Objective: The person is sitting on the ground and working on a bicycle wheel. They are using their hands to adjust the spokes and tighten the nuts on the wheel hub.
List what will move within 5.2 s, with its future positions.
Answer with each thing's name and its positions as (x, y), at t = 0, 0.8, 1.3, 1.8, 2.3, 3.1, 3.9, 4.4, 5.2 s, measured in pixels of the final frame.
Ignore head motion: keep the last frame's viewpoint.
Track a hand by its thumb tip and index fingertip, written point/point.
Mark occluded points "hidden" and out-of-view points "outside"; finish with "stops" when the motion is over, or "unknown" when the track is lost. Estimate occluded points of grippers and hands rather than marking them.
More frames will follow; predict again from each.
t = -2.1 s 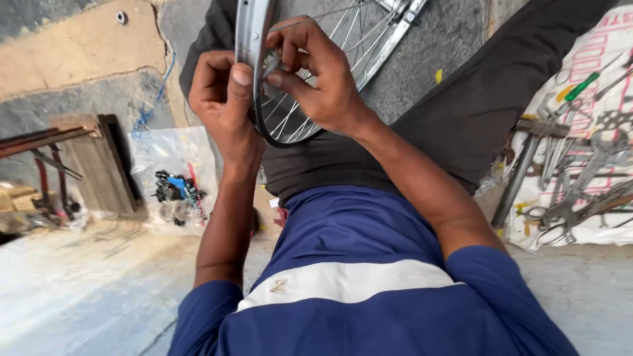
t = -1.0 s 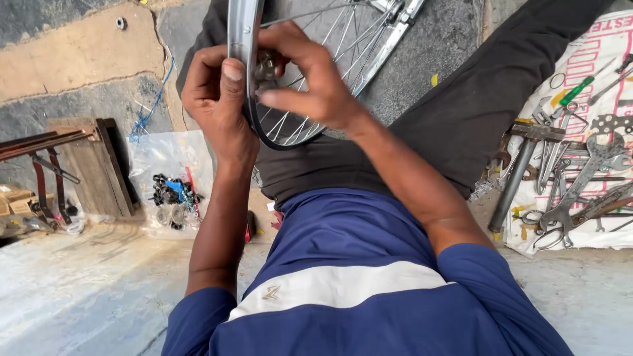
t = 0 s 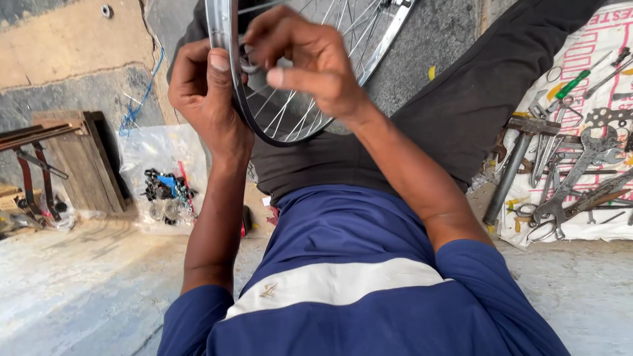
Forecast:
silver spoked bicycle wheel: (341, 25) (334, 29) (335, 29) (312, 71) (304, 77) (342, 34) (335, 16) (322, 7) (344, 33)
round metal spoke wrench: (252, 71) (256, 63) (268, 69) (270, 72) (265, 75) (271, 67) (267, 60) (297, 40) (269, 69)
left hand: (217, 57)/(229, 57) (211, 44)/(229, 49) (238, 70)/(245, 97) (236, 68)/(240, 103) (232, 67)/(241, 67) (235, 58)/(245, 58) (238, 62)/(246, 60) (233, 7)/(236, 46) (235, 68)/(235, 73)
right hand: (244, 70)/(244, 33) (259, 78)/(255, 51) (279, 91)/(270, 43) (274, 96)/(276, 64) (277, 87)/(275, 60) (268, 78)/(266, 29) (275, 88)/(267, 40) (289, 68)/(292, 44) (278, 95)/(271, 61)

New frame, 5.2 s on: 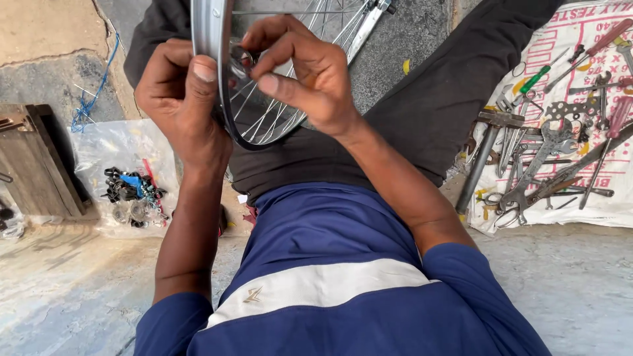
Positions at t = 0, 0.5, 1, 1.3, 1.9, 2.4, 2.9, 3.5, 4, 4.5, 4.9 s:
silver spoked bicycle wheel: (321, 25) (324, 22) (316, 23) (318, 34) (317, 26) (311, 16) (316, 27) (302, 1) outside outside outside
round metal spoke wrench: (241, 61) (238, 57) (246, 63) (232, 57) (233, 60) (231, 51) (236, 63) (236, 56) (254, 70) (254, 64) (253, 59)
left hand: (203, 61)/(203, 66) (205, 61)/(203, 75) (205, 57)/(212, 62) (195, 44)/(206, 58) (198, 57)/(206, 55) (192, 49)/(201, 62) (196, 54)/(203, 58) outside/(202, 33) (223, 62)/(226, 81) (217, 50)/(226, 56) (210, 42)/(222, 47)
right hand: (252, 90)/(243, 52) (250, 65)/(234, 43) (234, 79)/(232, 34) (226, 75)/(229, 26) (232, 72)/(227, 24) (226, 78)/(226, 23) (226, 76)/(226, 19) (245, 70)/(241, 49) (266, 83)/(252, 50) (255, 80)/(244, 44) (239, 69)/(237, 21)

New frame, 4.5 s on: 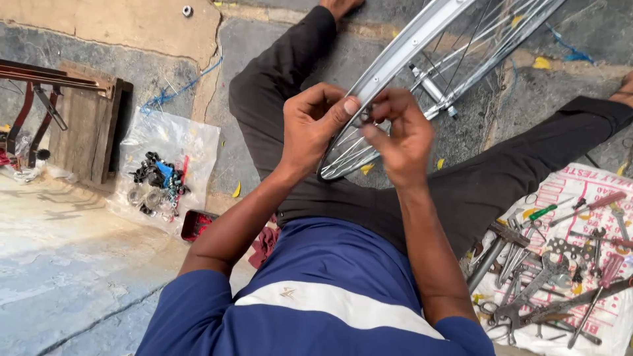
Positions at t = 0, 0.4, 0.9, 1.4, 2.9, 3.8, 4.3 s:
silver spoked bicycle wheel: (427, 74) (433, 82) (427, 82) (433, 80) (425, 80) (424, 101) (430, 111)
round metal spoke wrench: (363, 117) (360, 113) (359, 108) (366, 107) (399, 92) (359, 96) (357, 98)
left hand: (352, 99)/(348, 104) (352, 93)/(349, 98) (342, 92)/(338, 104) (353, 93)/(354, 100) (349, 69)/(339, 98) (344, 81)/(340, 82) (343, 86)/(338, 81)
right hand: (357, 128)/(364, 102) (346, 116)/(361, 86) (353, 122)/(363, 99) (353, 111)/(372, 103) (373, 105)/(395, 91) (348, 100)/(362, 75) (345, 103)/(365, 73)

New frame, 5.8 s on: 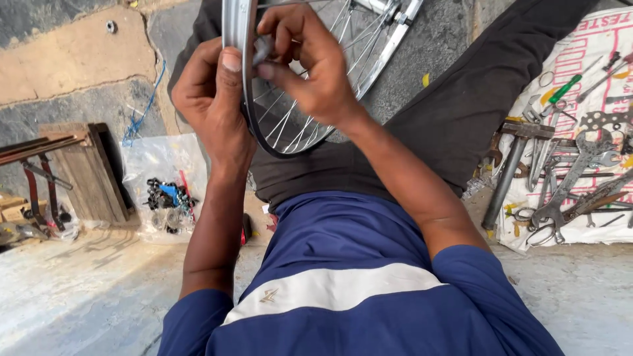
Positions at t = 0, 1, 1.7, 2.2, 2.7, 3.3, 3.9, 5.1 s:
silver spoked bicycle wheel: (348, 35) (323, 6) (336, 21) (348, 16) (362, 18) (373, 21) (350, 22) (324, 51)
round metal spoke wrench: (262, 49) (288, 41) (284, 73) (287, 70) (296, 69) (296, 67) (305, 59) (249, 68)
left hand: (230, 54)/(239, 51) (235, 45)/(236, 80) (244, 60)/(253, 64) (256, 61)/(260, 66) (264, 62)/(274, 67) (267, 53)/(281, 54) (264, 21)/(265, 63) (213, 57)/(225, 69)
right hand: (257, 69)/(266, 36) (285, 68)/(294, 38) (277, 84)/(278, 43) (292, 91)/(288, 55) (290, 81)/(287, 45) (294, 82)/(305, 61) (306, 70)/(307, 55) (245, 79)/(240, 37)

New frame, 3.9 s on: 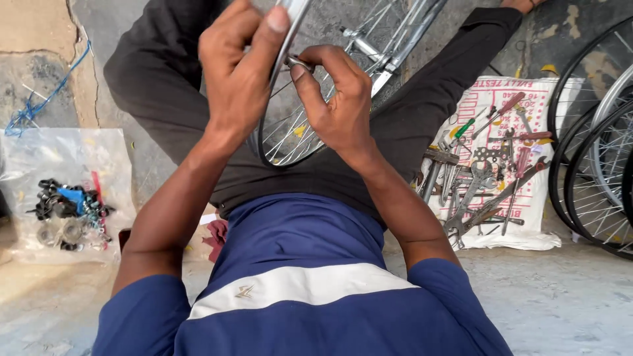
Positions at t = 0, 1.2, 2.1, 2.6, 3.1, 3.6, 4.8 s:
silver spoked bicycle wheel: (351, 40) (315, 60) (310, 50) (296, 46) (284, 70) (286, 30) (249, 82)
round metal spoke wrench: (299, 63) (240, 61) (227, 51) (232, 58) (270, 46) (251, 77) (220, 74)
left hand: (277, 21)/(263, 60) (215, 42)/(216, 57) (208, 39)/(212, 38) (202, 39)/(208, 42) (189, 2)/(181, 40) (223, 61)/(216, 91) (192, 65)/(195, 67)
right hand: (298, 74)/(302, 60) (234, 72)/(238, 30) (220, 60)/(221, 20) (227, 63)/(243, 43) (254, 59)/(270, 38) (260, 86)/(253, 64) (229, 89)/(225, 58)

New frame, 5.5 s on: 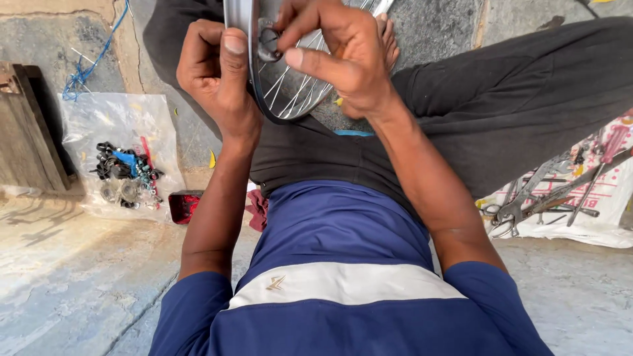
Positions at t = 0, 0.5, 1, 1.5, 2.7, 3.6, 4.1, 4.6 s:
silver spoked bicycle wheel: (305, 42) (296, 70) (281, 78) (297, 82) (338, 34) (360, 16) outside outside
round metal spoke wrench: (268, 43) (264, 59) (235, 27) (237, 34) (249, 28) (266, 5) hidden hidden
left hand: (231, 35)/(234, 50) (217, 14)/(231, 29) (193, 34)/(211, 62) (200, 33)/(221, 58) (213, 23)/(226, 25) outside/(227, 13) unknown
right hand: (279, 61)/(273, 23) (266, 64)/(272, 44) (249, 46)/(245, 26) (258, 47)/(255, 22) (256, 34)/(260, 20) (264, 40)/(274, 15) (261, 80)/(259, 54) (242, 82)/(242, 43)

